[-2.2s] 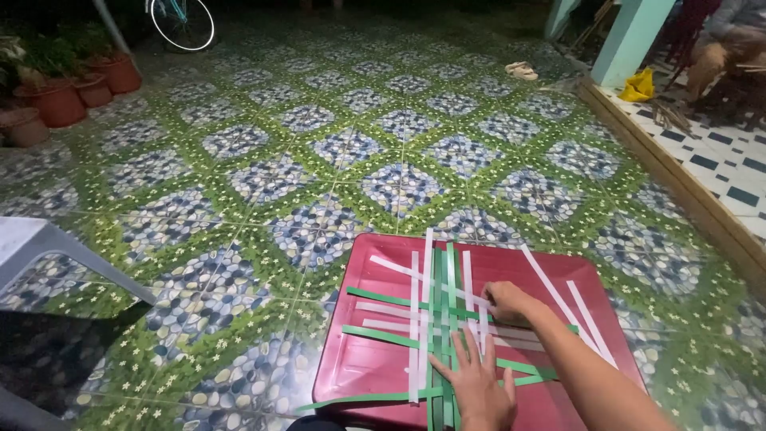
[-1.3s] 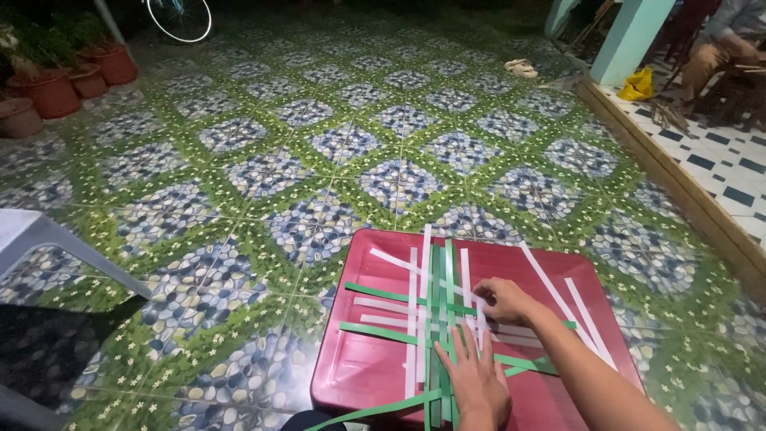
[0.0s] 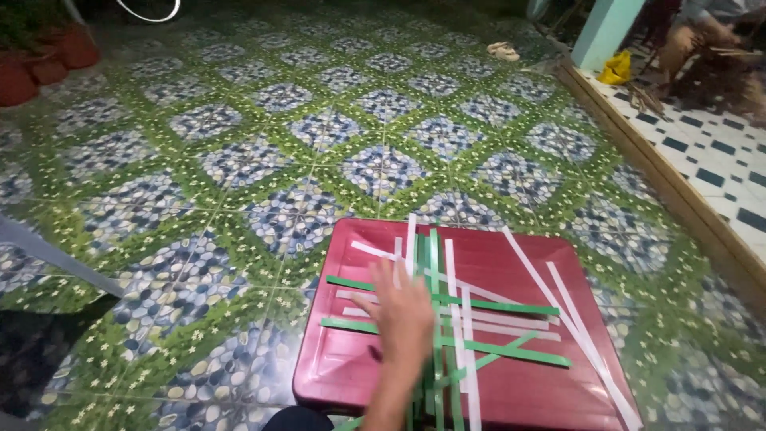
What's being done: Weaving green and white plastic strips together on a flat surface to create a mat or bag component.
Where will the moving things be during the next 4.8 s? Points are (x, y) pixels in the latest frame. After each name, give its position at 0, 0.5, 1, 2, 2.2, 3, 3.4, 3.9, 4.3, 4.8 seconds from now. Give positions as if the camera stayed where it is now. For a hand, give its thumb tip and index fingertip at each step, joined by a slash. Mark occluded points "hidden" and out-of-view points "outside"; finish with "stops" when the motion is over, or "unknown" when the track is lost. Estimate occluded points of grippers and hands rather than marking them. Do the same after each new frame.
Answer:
woven lattice of green and white strips: (436, 311) (436, 311) (420, 323) (419, 325) (420, 321) (423, 311) stops
green plastic strip: (438, 383) (425, 395) (407, 401) (400, 414) (402, 401) (401, 383) (403, 377) (401, 385) stops
left hand: (415, 287)/(409, 272) (371, 397)/(367, 382) outside/(343, 411) (342, 381)/(337, 397) (354, 358)/(344, 375) (355, 326)/(345, 343) (351, 320)/(344, 333) (354, 355)/(349, 341) (358, 367)/(358, 343) (349, 346)/(358, 337)

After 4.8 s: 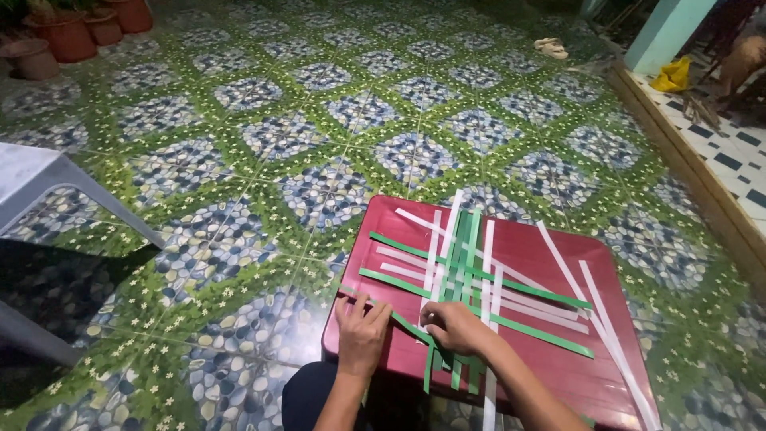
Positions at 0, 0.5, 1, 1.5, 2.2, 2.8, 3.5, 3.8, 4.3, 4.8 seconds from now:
green plastic strip: (436, 345) (445, 346) (449, 344) (450, 349) (462, 356) (461, 337) (464, 319) (467, 315) (471, 318) (468, 313)
left hand: (380, 312)/(390, 305) (381, 312)/(387, 310) (383, 324)/(387, 311) (414, 348)/(414, 318) (475, 408)/(461, 371) (518, 428)/(506, 379) outside/(510, 380) outside/(509, 382) (480, 338)/(464, 305) (393, 284)/(379, 277)
right hand: (426, 327)/(422, 325) (428, 328)/(428, 329) (420, 326)/(421, 317) (465, 355)/(466, 339) (513, 373)/(504, 352) (510, 356)/(509, 349) (512, 340)/(507, 332) (515, 335)/(510, 326) (475, 312)/(467, 300) (433, 314)/(429, 302)

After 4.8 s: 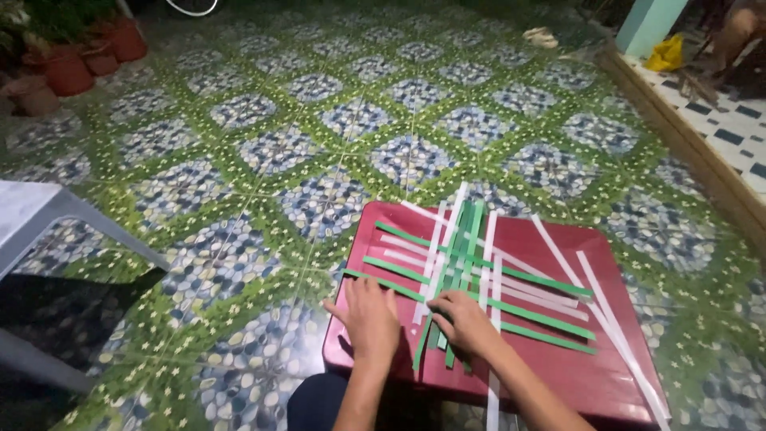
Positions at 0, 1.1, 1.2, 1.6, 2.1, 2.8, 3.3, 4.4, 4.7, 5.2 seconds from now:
green plastic strip: (467, 314) (447, 322) (447, 322) (447, 331) (455, 329) (459, 319) (440, 316) (456, 320) stops
left hand: (389, 290)/(375, 285) (393, 296)/(399, 299) (391, 298)/(399, 297) (397, 278)/(400, 276) (395, 287)/(397, 282) (409, 280)/(405, 266) (389, 305)/(390, 295) (393, 295)/(394, 293) stops
right hand: (432, 317)/(429, 306) (426, 289)/(427, 289) (428, 290)/(427, 291) (427, 294)/(424, 294) (426, 298)/(425, 296) (427, 308)/(425, 301) (415, 327)/(421, 294) (430, 301)/(426, 295) (429, 305)/(420, 294) (413, 299)/(419, 287)

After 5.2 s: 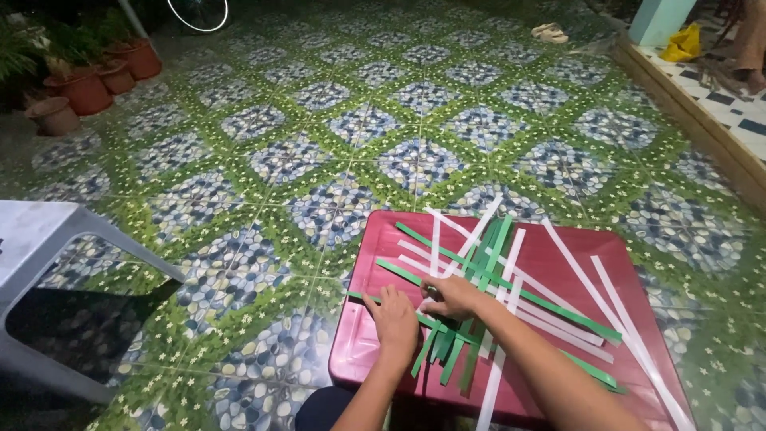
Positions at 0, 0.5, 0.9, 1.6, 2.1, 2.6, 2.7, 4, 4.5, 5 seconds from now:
green plastic strip: (464, 336) (458, 338) (456, 336) (460, 335) (455, 335) (467, 335) (470, 332) (517, 283) stops
left hand: (404, 306)/(401, 302) (399, 305)/(401, 304) (400, 305)/(402, 304) (402, 305)/(401, 302) (403, 301)/(404, 304) (406, 299)/(401, 291) (408, 295)/(402, 287) (433, 267)/(431, 245) stops
right hand: (420, 310)/(426, 298) (430, 315)/(431, 303) (440, 319)/(439, 311) (432, 310)/(437, 304) (445, 316)/(438, 301) (469, 331)/(454, 311) (468, 330)/(453, 308) (440, 274)/(439, 268) (437, 267)/(435, 250) (445, 265)/(450, 245)

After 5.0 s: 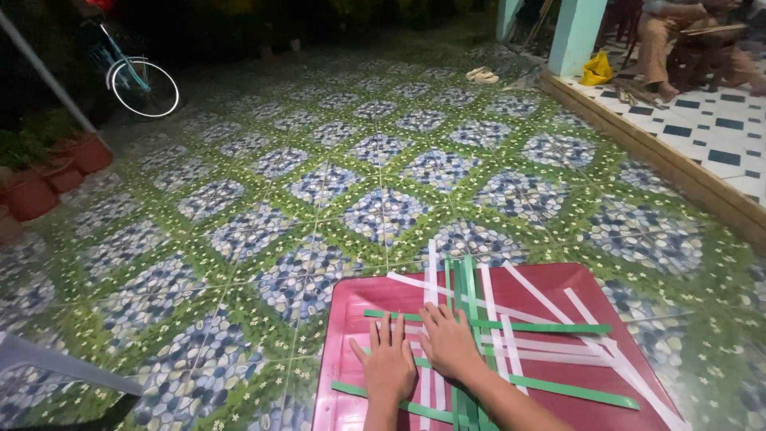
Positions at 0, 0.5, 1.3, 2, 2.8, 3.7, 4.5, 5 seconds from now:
woven lattice of green and white strips: (464, 342) (462, 347) (464, 350) (466, 351) (469, 355) stops
white plastic strip: (472, 299) (470, 303) (476, 308) (478, 316) stops
left hand: (405, 340)/(401, 315) (405, 342)/(400, 315) (405, 341)/(401, 315) (406, 341)/(402, 316) (450, 338)/(445, 311) (451, 346)/(443, 317) stops
right hand: (417, 333)/(420, 309) (430, 323)/(434, 297) (435, 331)/(452, 303) (438, 332)/(455, 315) (458, 324)/(452, 315) (514, 339)/(513, 318) (500, 340)/(500, 311) (505, 334)/(497, 312)

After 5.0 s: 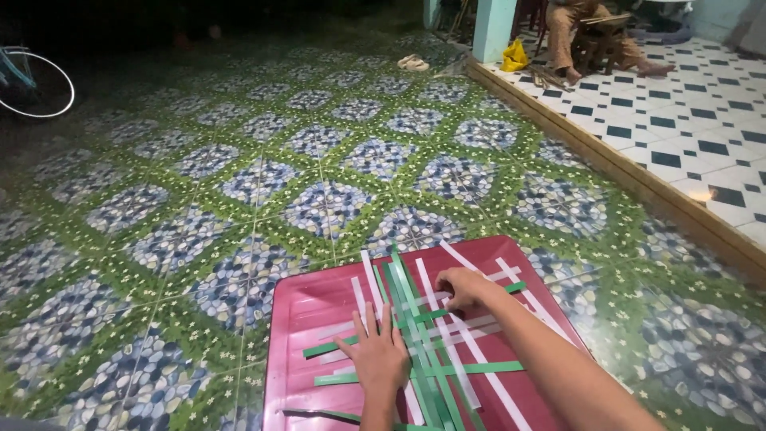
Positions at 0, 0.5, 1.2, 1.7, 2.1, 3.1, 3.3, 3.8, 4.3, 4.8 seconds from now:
white plastic strip: (490, 375) (490, 375) (490, 375) (490, 375) (490, 375) (478, 357) (467, 364) (464, 366) (465, 361) (465, 357)
right hand: (447, 309)/(439, 289) (446, 311)/(445, 297) (451, 310)/(443, 298) (454, 309)/(443, 298) (452, 311)/(446, 294) (475, 348)/(485, 342) (460, 343)/(470, 342) (481, 344)/(470, 348) (467, 342)/(465, 331) (469, 348)/(479, 350)

